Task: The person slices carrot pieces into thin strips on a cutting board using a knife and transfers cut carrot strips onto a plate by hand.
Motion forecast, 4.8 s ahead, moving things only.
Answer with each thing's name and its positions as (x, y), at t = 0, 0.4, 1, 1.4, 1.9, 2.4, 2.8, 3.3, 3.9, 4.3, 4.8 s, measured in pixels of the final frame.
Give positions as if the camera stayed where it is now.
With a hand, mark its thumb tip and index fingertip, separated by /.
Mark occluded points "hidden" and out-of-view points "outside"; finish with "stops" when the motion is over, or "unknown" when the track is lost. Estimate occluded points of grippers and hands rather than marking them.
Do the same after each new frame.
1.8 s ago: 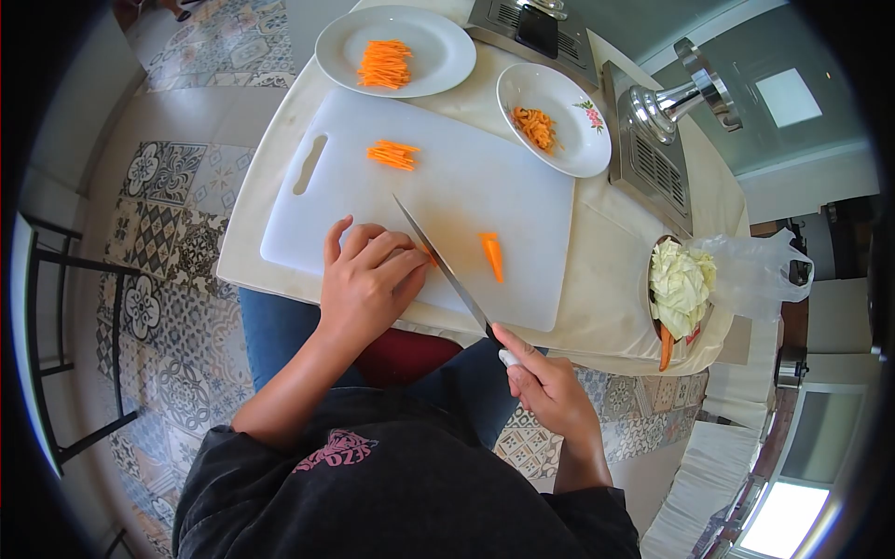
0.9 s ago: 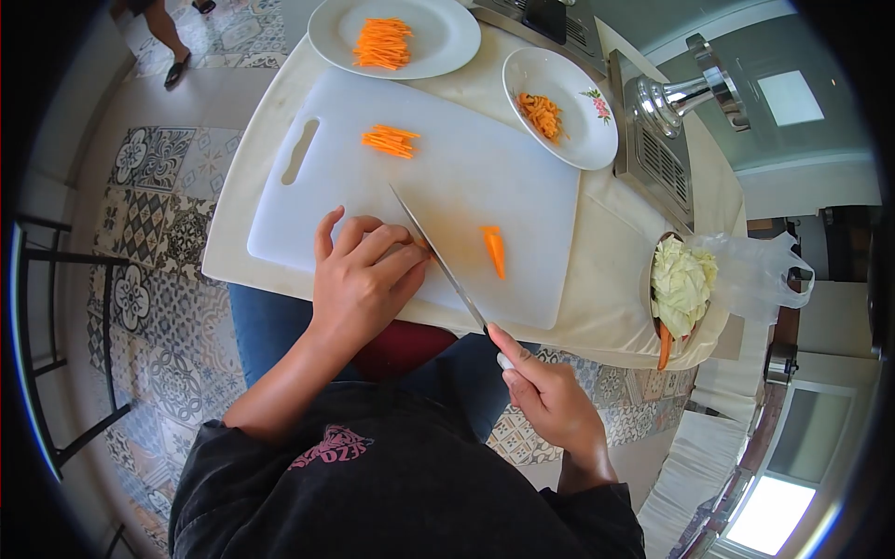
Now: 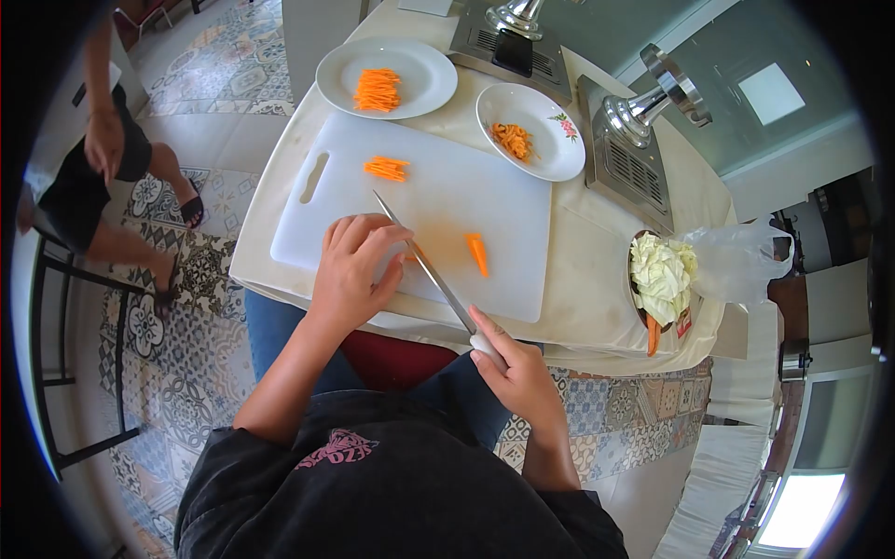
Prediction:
kitchen knife with white handle: (445, 289) (447, 300) (490, 302) (509, 316) (509, 311) (514, 264) (495, 228) stops
left hand: (395, 261)/(404, 238) (399, 264)/(415, 252) (372, 259)/(390, 221) (408, 262)/(418, 251) (400, 263)/(408, 240) (403, 197)/(413, 172) (383, 83)/(388, 73) (387, 96)/(394, 86) (387, 99)/(395, 89) stops
right hand: (474, 355)/(474, 305) (473, 361)/(475, 309) (523, 383)/(525, 344) (540, 395)/(543, 356) (538, 391)/(544, 352) (540, 325)/(555, 292) (538, 272)/(545, 246) (502, 45)/(544, 45) (533, 40)/(546, 40) (535, 59)/(526, 49) (532, 55)/(526, 41)

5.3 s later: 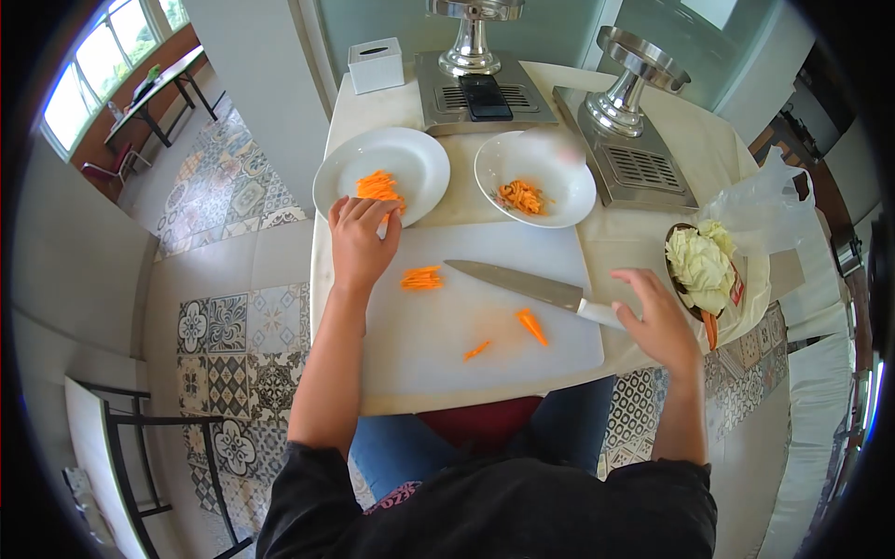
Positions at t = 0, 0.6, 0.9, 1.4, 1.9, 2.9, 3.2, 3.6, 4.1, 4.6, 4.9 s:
kitchen knife with white handle: (540, 289) (546, 287) (570, 347) (588, 389) (570, 381) (532, 338) (545, 345) (537, 336) (501, 349) (490, 347) (486, 346)
thin carrot strips: (478, 349) (478, 349) (478, 349) (478, 349) (477, 346) (426, 279) (427, 281) (422, 284) hidden hidden hidden
left hand: (392, 212)/(395, 206) (425, 356)/(429, 346) (455, 367)/(452, 353) (468, 361)/(463, 347) (472, 354)/(471, 343) (414, 282)/(417, 279) (416, 285)/(420, 273) (396, 276)/(397, 267) (411, 289)/(404, 261) (416, 294)/(410, 265) (415, 293)/(411, 265)
right hand: (620, 307)/(618, 274) (603, 337)/(607, 303) (630, 399)/(637, 373) (642, 427)/(647, 401) (624, 424)/(629, 395) (589, 386)/(593, 362) (602, 401)/(609, 375) (582, 411)/(583, 377) (546, 422)/(542, 377) (532, 423)/(528, 377) (529, 424)/(526, 377)

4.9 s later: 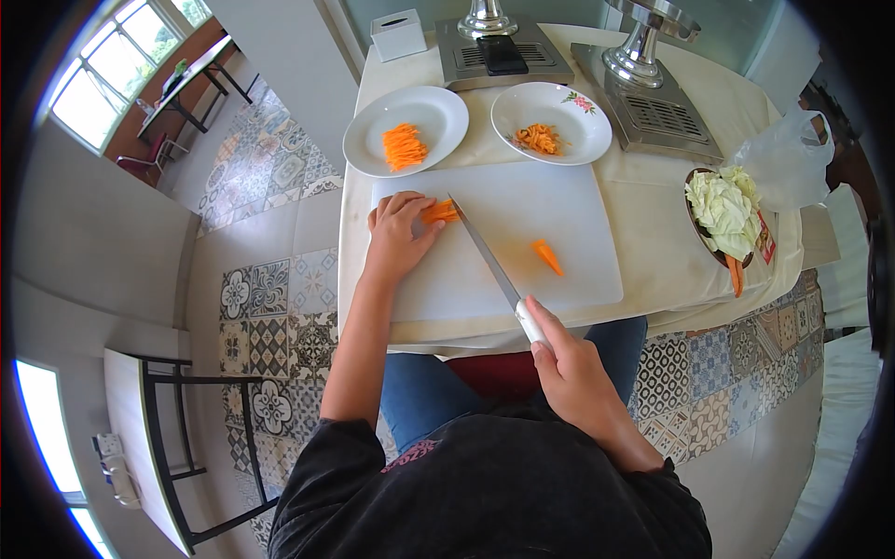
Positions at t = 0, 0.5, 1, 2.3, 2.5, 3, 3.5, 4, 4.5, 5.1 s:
kitchen knife with white handle: (501, 275) (521, 269) (615, 276) (614, 286) (597, 322) (592, 320) (562, 293) (556, 291) (557, 291) (548, 303)
small carrot sliver: hidden hidden hidden (542, 247) (506, 214) (504, 261) stops
left hand: (436, 227)/(431, 202) (438, 226)/(430, 200) (509, 239)/(517, 219) (529, 238)/(531, 237) (495, 217)/(497, 215) (488, 257)/(496, 252) (481, 235)/(482, 217) (477, 239)/(481, 235) (471, 236)/(479, 238) (465, 237)/(477, 241)
right hand: (535, 346)/(533, 298) (554, 343)/(554, 294) (631, 345)/(639, 316) (636, 362)/(641, 342) (628, 387)/(634, 375) (621, 378)/(624, 358) (605, 354)/(596, 312) (604, 345)/(589, 311) (605, 342)/(588, 309) (590, 363)/(575, 325)

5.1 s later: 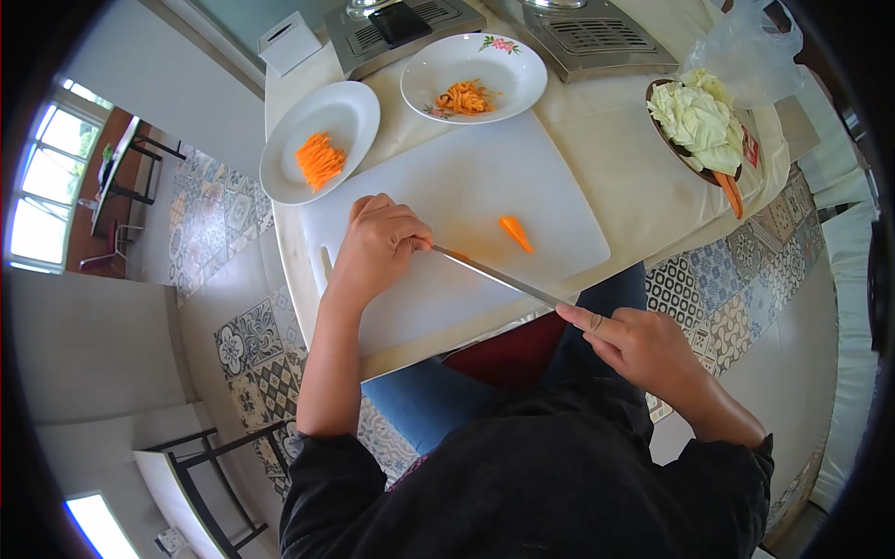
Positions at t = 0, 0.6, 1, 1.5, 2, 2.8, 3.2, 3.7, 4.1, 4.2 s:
kitchen knife with white handle: (524, 289) (540, 280) (506, 273) (499, 273) (584, 212) (571, 209) stops
small carrot sliver: (459, 254) (476, 240) (438, 218) (415, 211) hidden hidden hidden hidden hidden hidden
left hand: (409, 241)/(424, 242) (411, 218)/(408, 214) (459, 233)/(448, 229) (424, 208)/(434, 228) (356, 213)/(365, 206) (353, 217)/(349, 216) (363, 225)/(360, 219) (359, 221)/(364, 211) (483, 243)/(498, 226) (501, 237)/(515, 222)
right hand: (592, 343)/(563, 308) (599, 338)/(581, 294) (567, 340)/(551, 291) (559, 338)/(541, 293) (615, 274)/(611, 232) (602, 269)/(596, 231) stops

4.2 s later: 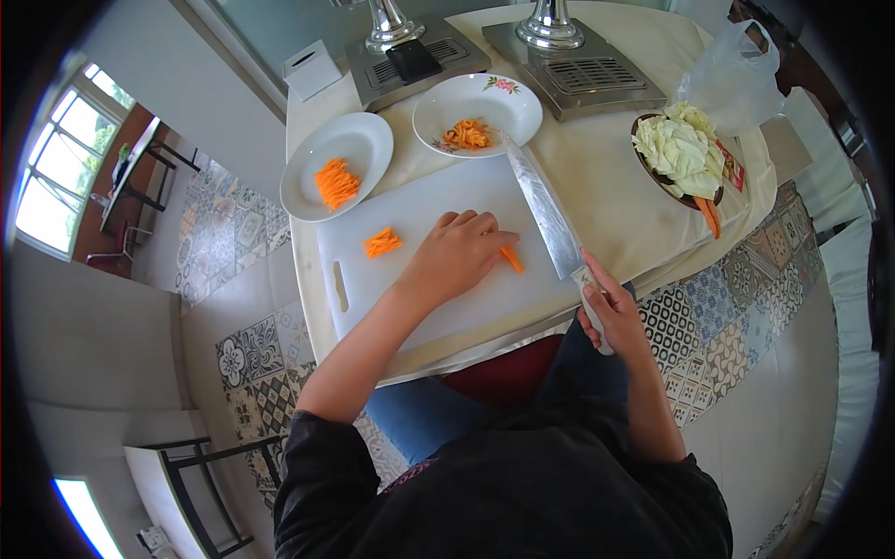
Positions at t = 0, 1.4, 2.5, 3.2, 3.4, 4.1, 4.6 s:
kitchen knife with white handle: (558, 238) (555, 238) (560, 255) (506, 295) stops
tapered carrot slab: (512, 260) (512, 260) (466, 275) stops
tapered carrot slice: (510, 256) (505, 226) (524, 226) stops
left hand: (496, 258)/(508, 245) (478, 228)/(486, 221) (452, 276)/(457, 264) (462, 280)/(454, 280) (459, 282)/(448, 283) (460, 280)/(453, 274) (457, 277)/(470, 244)
right hand: (585, 289)/(579, 252) (584, 289)/(579, 252) (584, 307)/(581, 264) (559, 363)/(538, 308) (556, 365)/(532, 311) (556, 370)/(530, 309) (553, 373)/(528, 312)

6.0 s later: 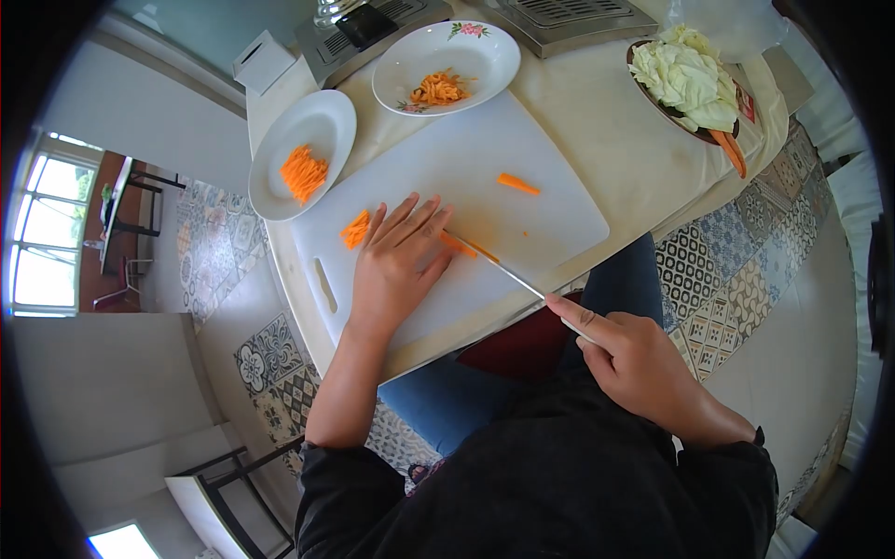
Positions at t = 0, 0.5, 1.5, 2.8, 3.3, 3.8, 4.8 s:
kitchen knife with white handle: (515, 278) (502, 275) (497, 271) (503, 269) (497, 268) (495, 269) (488, 267)
left hand: (445, 253)/(448, 209) (440, 250)/(441, 210) (443, 251)/(442, 207) (435, 242)/(434, 201) (429, 239)/(431, 202) (421, 231)/(430, 210) (413, 227)/(421, 203)
right hand: (586, 345)/(553, 294) (567, 338)/(533, 286) (567, 345)/(529, 280) (572, 332)/(538, 282) (562, 334)/(532, 279) (562, 337)/(529, 280) (548, 335)/(516, 274)

